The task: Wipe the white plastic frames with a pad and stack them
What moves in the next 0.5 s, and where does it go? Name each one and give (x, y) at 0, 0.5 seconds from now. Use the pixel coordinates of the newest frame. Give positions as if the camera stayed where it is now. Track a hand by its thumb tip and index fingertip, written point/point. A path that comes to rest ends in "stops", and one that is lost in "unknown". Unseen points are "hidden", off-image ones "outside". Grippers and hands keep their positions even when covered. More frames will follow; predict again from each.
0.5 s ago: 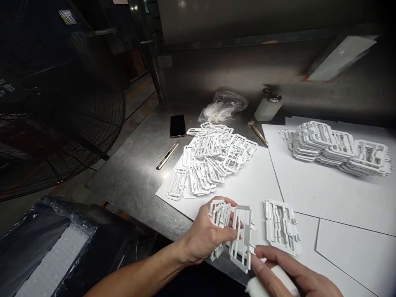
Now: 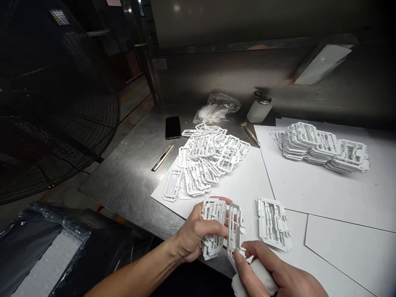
bunch of white plastic frames: (213, 226) (209, 241)
white plastic frame: (234, 236) (227, 243)
left hand: (234, 233)/(233, 206) (223, 217)/(244, 225)

